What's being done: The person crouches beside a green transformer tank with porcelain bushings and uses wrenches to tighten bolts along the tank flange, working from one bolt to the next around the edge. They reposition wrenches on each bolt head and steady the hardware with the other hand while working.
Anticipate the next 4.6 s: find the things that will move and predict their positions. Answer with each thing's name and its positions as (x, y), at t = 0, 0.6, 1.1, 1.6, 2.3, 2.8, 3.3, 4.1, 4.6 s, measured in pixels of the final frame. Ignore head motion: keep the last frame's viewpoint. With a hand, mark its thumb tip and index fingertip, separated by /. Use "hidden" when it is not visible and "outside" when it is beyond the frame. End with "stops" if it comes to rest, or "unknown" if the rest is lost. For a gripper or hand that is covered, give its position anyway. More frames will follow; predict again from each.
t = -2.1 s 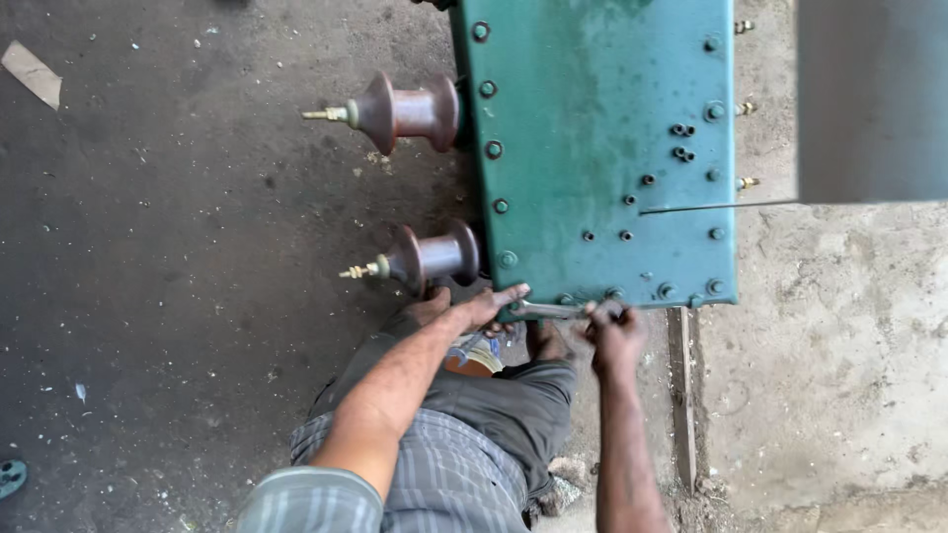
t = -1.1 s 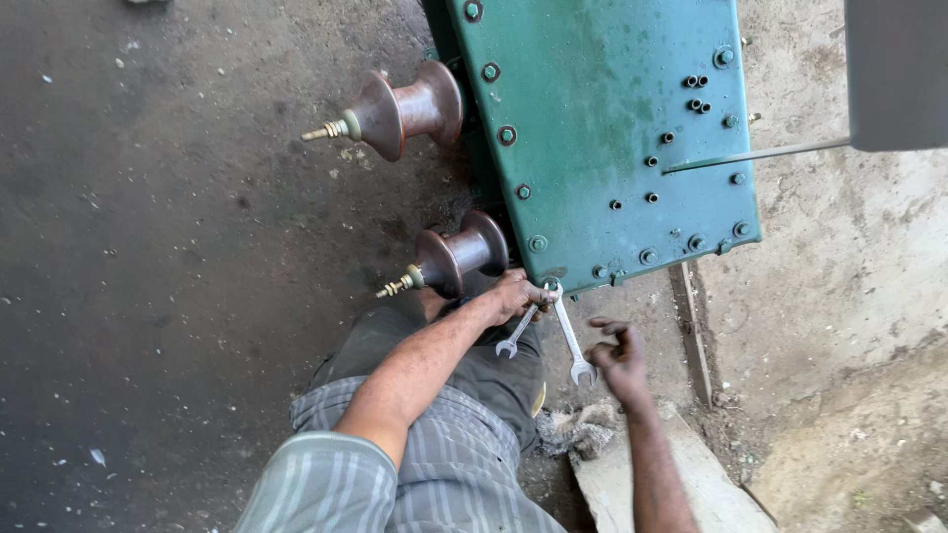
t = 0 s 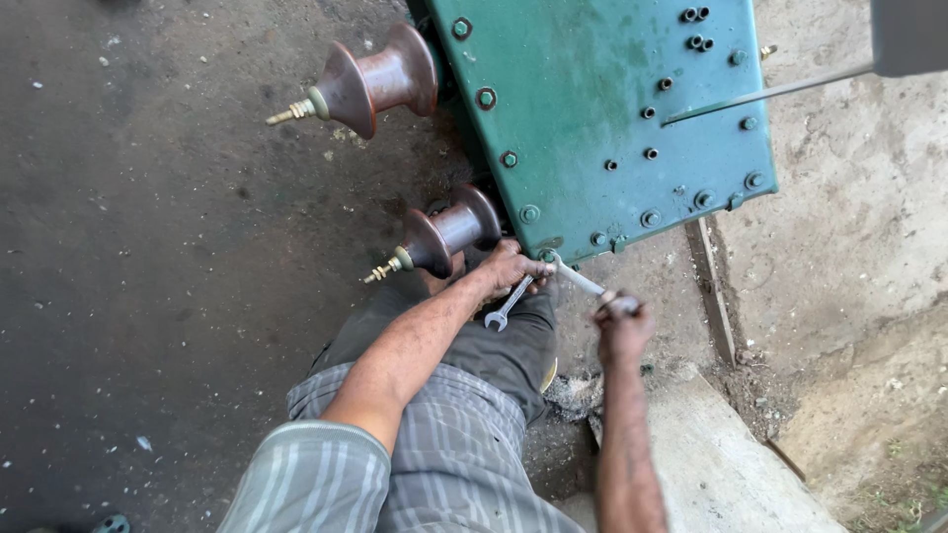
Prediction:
larger silver open-ended wrench: (590, 287) (515, 286) (599, 284) (512, 273) (607, 260) (524, 296) (605, 276) (581, 295) (514, 243)
smaller silver open-ended wrench: (515, 296) (518, 298) (521, 299) (522, 304) (517, 298) (512, 295) (507, 292) (503, 289) (494, 291)
left hand: (552, 268)/(551, 262) (553, 254)/(563, 256) (563, 259)/(560, 261) (479, 261)/(486, 259) (566, 263)/(560, 263) (551, 259)/(556, 261) (558, 264)/(552, 264) (559, 257)/(551, 263) (540, 234)/(550, 252)
right hand: (608, 297)/(616, 291) (475, 318)/(478, 302) (624, 292)/(632, 276) (470, 282)/(476, 272) (650, 264)/(646, 261) (491, 331)/(492, 327) (638, 283)/(641, 273) (590, 329)/(588, 310) (493, 229)/(490, 226)

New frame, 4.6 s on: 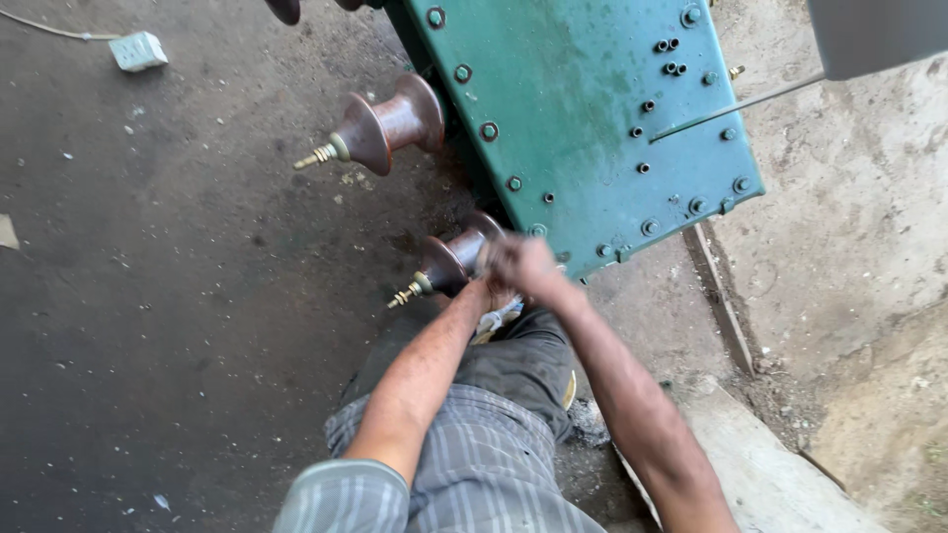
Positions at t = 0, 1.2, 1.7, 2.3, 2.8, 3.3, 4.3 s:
larger silver open-ended wrench: (524, 264) (597, 311) (609, 300) (612, 282) (640, 325) (603, 278) (622, 138)
smaller silver open-ended wrench: (508, 311) (518, 317) (536, 314) (555, 301) (567, 297) (567, 301) (527, 275)
left hand: (548, 253)/(558, 269) (557, 285)/(549, 285) (544, 268)/(556, 255) (533, 244)/(546, 241) (559, 245)/(569, 239) (552, 246)/(568, 241) (510, 228)/(519, 216)
right hand: (503, 251)/(499, 249) (600, 355)/(582, 340) (628, 317)/(632, 309) (641, 305)/(649, 307) (648, 331)/(647, 325) (618, 301)/(623, 299) (602, 178)/(597, 149)

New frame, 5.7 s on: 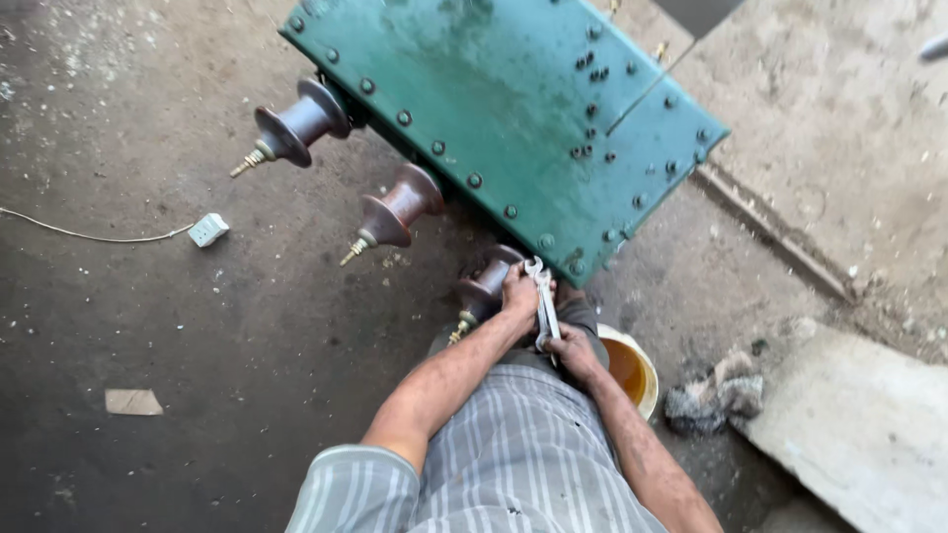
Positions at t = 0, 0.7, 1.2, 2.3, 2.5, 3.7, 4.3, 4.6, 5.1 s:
larger silver open-ended wrench: (548, 308) (561, 301) (533, 298) (551, 302) (551, 303) (560, 304) (526, 296) (514, 291) (510, 292)
smaller silver open-ended wrench: (541, 311) (548, 296) (528, 289) (541, 293) stops
left hand: (534, 268)/(535, 258) (514, 249)/(522, 250) (498, 220)/(504, 216) (528, 220)/(523, 226) (526, 217)/(523, 222) (533, 225)/(526, 229) (530, 229)/(527, 231) (535, 234)/(521, 230) (542, 234)/(531, 233)
right hand: (538, 339)/(531, 332) (544, 315)/(543, 319) (524, 307)/(526, 304) (537, 319)/(533, 322) (533, 313)/(528, 313) (558, 322)/(549, 328) (522, 311)/(509, 318) (509, 301)/(491, 304) (501, 296)/(490, 301)

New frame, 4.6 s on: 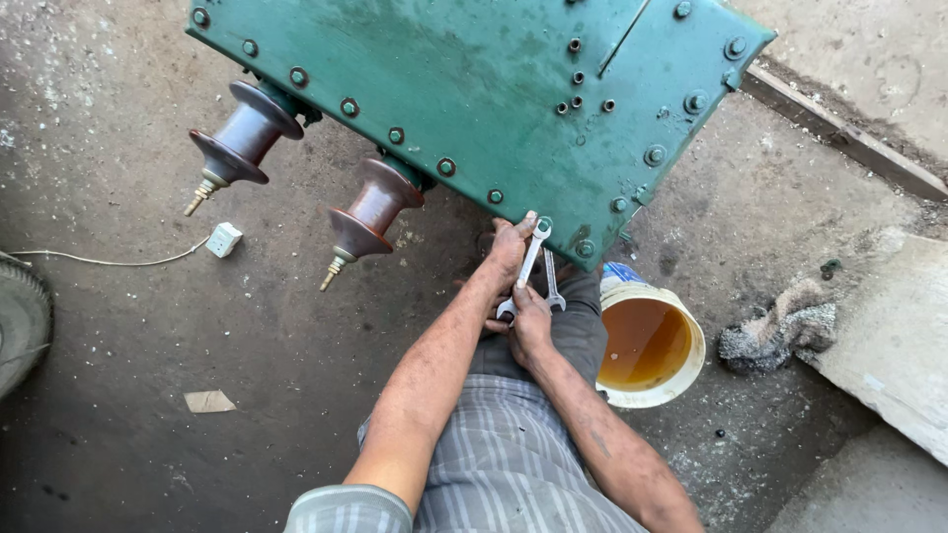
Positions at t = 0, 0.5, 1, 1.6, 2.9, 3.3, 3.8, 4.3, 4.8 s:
larger silver open-ended wrench: (524, 269) (521, 269) (531, 269) (551, 282) (607, 273) (630, 273) (599, 270) (615, 235) (529, 246)
smaller silver open-ended wrench: (550, 272) (549, 272) (546, 264) hidden (599, 272) (592, 276) stops
left hand: (537, 204)/(523, 199) (546, 202)/(535, 200) (541, 206)/(517, 196) (545, 230)/(506, 206) (556, 199)/(553, 199) (549, 197)/(544, 197) (528, 197)/(542, 198) (510, 197)/(557, 194) (515, 196)/(552, 185)
right hand: (521, 282)/(502, 287) (513, 275)/(501, 282) (544, 265)/(520, 287) (558, 276)/(556, 307) (599, 312)/(604, 302) (640, 291)/(632, 280) (609, 287)/(601, 282) (632, 242)/(632, 235) (512, 278)/(500, 262)

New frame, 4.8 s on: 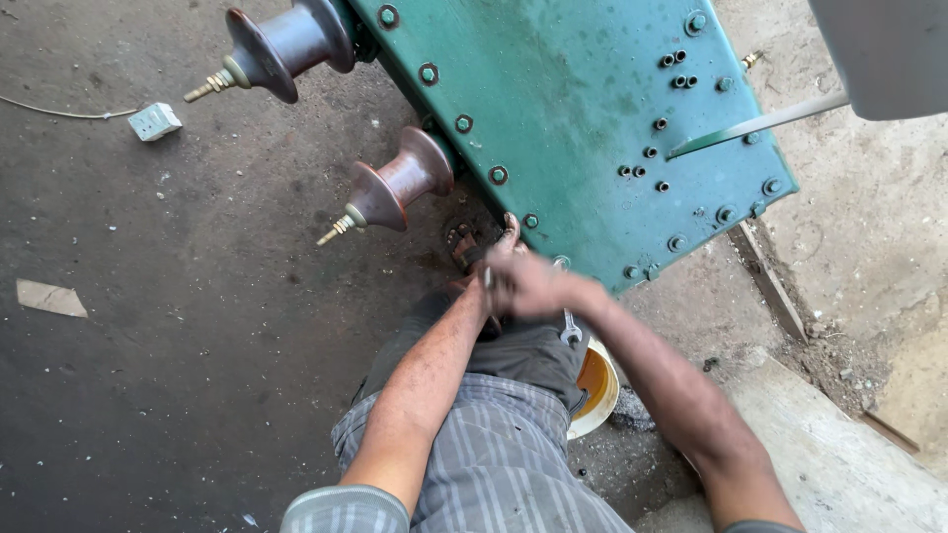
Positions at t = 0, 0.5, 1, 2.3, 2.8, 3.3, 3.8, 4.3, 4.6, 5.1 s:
larger silver open-ended wrench: (529, 272) (580, 309) (603, 291) (613, 265) (648, 218) (624, 255) (640, 229) (559, 273) (626, 226) (550, 263)
smaller silver open-ended wrench: (567, 315) (566, 316) (574, 315) (593, 310) (598, 305) (603, 301) (603, 304) (602, 304) (603, 301) (591, 316)
left hand: (532, 221)/(562, 223) (558, 241)/(563, 241) (550, 233)/(550, 243) (553, 255)/(565, 239) (563, 252)/(568, 239) (561, 253)/(567, 233) (571, 250)/(569, 229) (572, 244)/(567, 223) (573, 244)/(568, 222) (535, 283)/(532, 245)
right hand: (503, 296)/(495, 277) (591, 335)/(597, 301) (618, 311)/(628, 308) (635, 328)/(641, 317) (683, 244)/(659, 216) (640, 264)/(640, 277) (658, 227)/(661, 226) (559, 304)/(523, 305) (685, 222)/(655, 231) (545, 294)/(526, 275)

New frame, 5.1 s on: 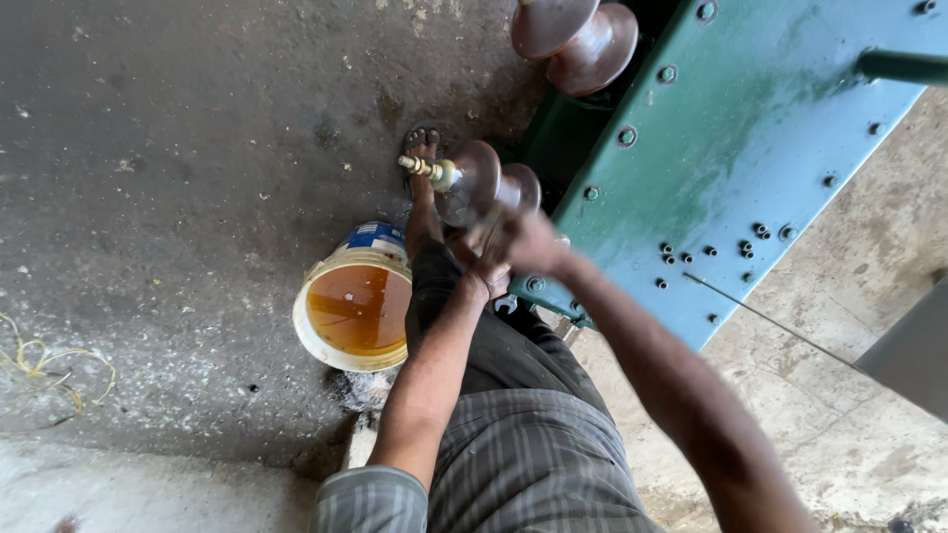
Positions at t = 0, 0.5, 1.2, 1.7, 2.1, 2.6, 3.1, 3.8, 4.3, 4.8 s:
larger silver open-ended wrench: (526, 234) (607, 239) (570, 288) (569, 346) (563, 291) (597, 297) (574, 231) (560, 217) (574, 218) (544, 235)
left hand: (507, 232)/(538, 208) (549, 233)/(556, 230) (545, 232)/(554, 234) (539, 254)/(531, 268) (532, 254)/(538, 246) (544, 247)/(558, 233) (546, 223)/(558, 223) (536, 212)/(555, 209) (533, 207)/(554, 215) (536, 211)/(554, 217)
right hand: (495, 248)/(497, 219) (651, 221)/(658, 218) (567, 324)/(581, 292) (573, 336)/(560, 337) (557, 315)/(548, 331) (573, 324)/(572, 317) (566, 240)/(582, 247) (559, 236)/(569, 229) (563, 237)/(575, 241) (571, 252)/(561, 235)

